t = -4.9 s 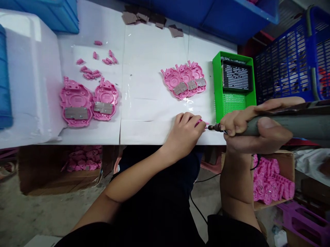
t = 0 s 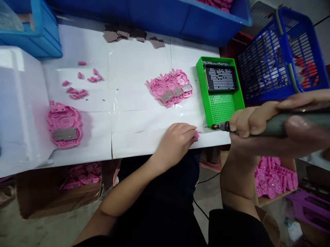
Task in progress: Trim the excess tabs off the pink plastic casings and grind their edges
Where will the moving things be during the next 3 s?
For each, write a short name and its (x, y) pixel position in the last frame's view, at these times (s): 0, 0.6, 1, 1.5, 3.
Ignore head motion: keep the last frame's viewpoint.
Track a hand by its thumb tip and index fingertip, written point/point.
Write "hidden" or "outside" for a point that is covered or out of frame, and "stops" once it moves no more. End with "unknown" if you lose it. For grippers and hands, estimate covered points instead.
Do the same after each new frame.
gray electric screwdriver: (284, 125) (265, 133) (292, 126) (310, 93) (283, 122)
pink plastic casing: (190, 135) (189, 136) (189, 135) (188, 134) (183, 129)
left hand: (197, 138)/(198, 134) (197, 136)/(197, 133) (199, 137)/(198, 133) (195, 134)/(195, 130) (191, 130)/(192, 128)
right hand: (287, 106)/(281, 107) (245, 129)/(246, 125) (246, 125)/(240, 115) (326, 71)/outside (284, 103)/(291, 94)

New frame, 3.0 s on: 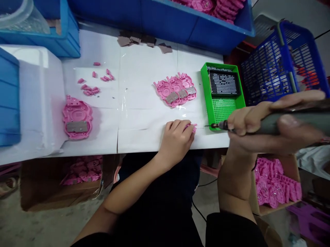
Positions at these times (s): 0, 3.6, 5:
gray electric screwdriver: (281, 123) (269, 117) (290, 97)
pink plastic casing: (77, 119) (182, 129) (183, 130)
left hand: (193, 130)/(194, 129) (179, 139)/(189, 127) (193, 139)/(189, 132)
right hand: (282, 106)/(288, 98) (253, 107)/(257, 103) (317, 89)/(319, 78)

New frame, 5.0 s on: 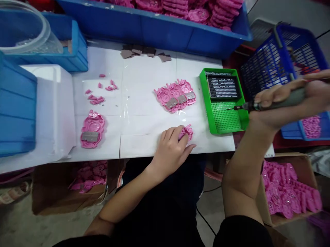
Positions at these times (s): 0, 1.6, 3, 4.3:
gray electric screwdriver: (290, 99) hidden (256, 133) (301, 79)
pink plastic casing: (183, 134) (184, 138) (185, 137) (88, 186)
left hand: (193, 143)/(189, 136) (193, 139)/(196, 134) (192, 137)/(192, 136) (98, 180)/(91, 177)

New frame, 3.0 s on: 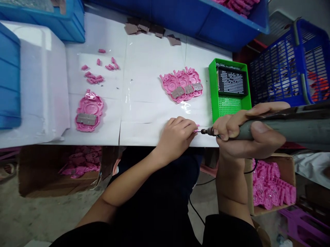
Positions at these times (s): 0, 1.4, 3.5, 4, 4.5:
gray electric screwdriver: (278, 128) (319, 79) (271, 136) (265, 133) (316, 116)
pink plastic casing: (189, 130) (83, 172) hidden hidden hidden
pink plastic casing: (89, 112) (89, 112) (192, 135) (190, 134) (191, 137)
left hand: (197, 131)/(196, 130) (94, 166)/(86, 163) (199, 137)/(199, 134) stops
right hand: (251, 120)/(258, 114) (325, 72)/(315, 70) (264, 130)/(267, 126) (230, 128)/(239, 124) outside

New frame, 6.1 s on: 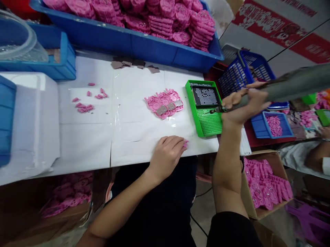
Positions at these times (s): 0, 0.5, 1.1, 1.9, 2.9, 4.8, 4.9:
gray electric screwdriver: (278, 90) (249, 140) (250, 132) (259, 92) hidden (267, 93) (273, 90)
pink plastic casing: (157, 107) (157, 107) (157, 107) (157, 107) (176, 141) (181, 141) (182, 141)
right hand: (256, 80)/(253, 87) (223, 133)/(224, 128) (203, 138)/(207, 131) (246, 88)/(249, 89) unknown

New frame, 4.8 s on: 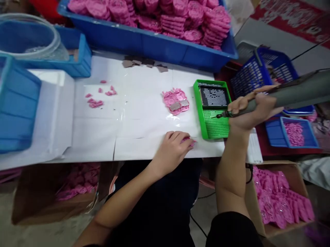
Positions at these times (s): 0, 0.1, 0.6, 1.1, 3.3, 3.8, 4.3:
gray electric screwdriver: (283, 95) (290, 91) (282, 87) (290, 96) (287, 90) (290, 91) (298, 106)
pink plastic casing: (172, 102) (172, 102) (172, 102) (172, 102) (172, 102) (178, 142) (187, 143)
left hand: (192, 146)/(193, 142) (193, 146)/(193, 142) (193, 146)/(194, 142) (193, 145)/(193, 142) (181, 121)/(183, 103) (187, 146)/(190, 133) (196, 148)/(194, 141)
right hand: (268, 86)/(257, 87) (265, 88)/(261, 88) (255, 85)/(253, 90) (277, 90)/(268, 93) (259, 86)/(263, 91) (245, 88)/(249, 93) (284, 93)/(271, 92)

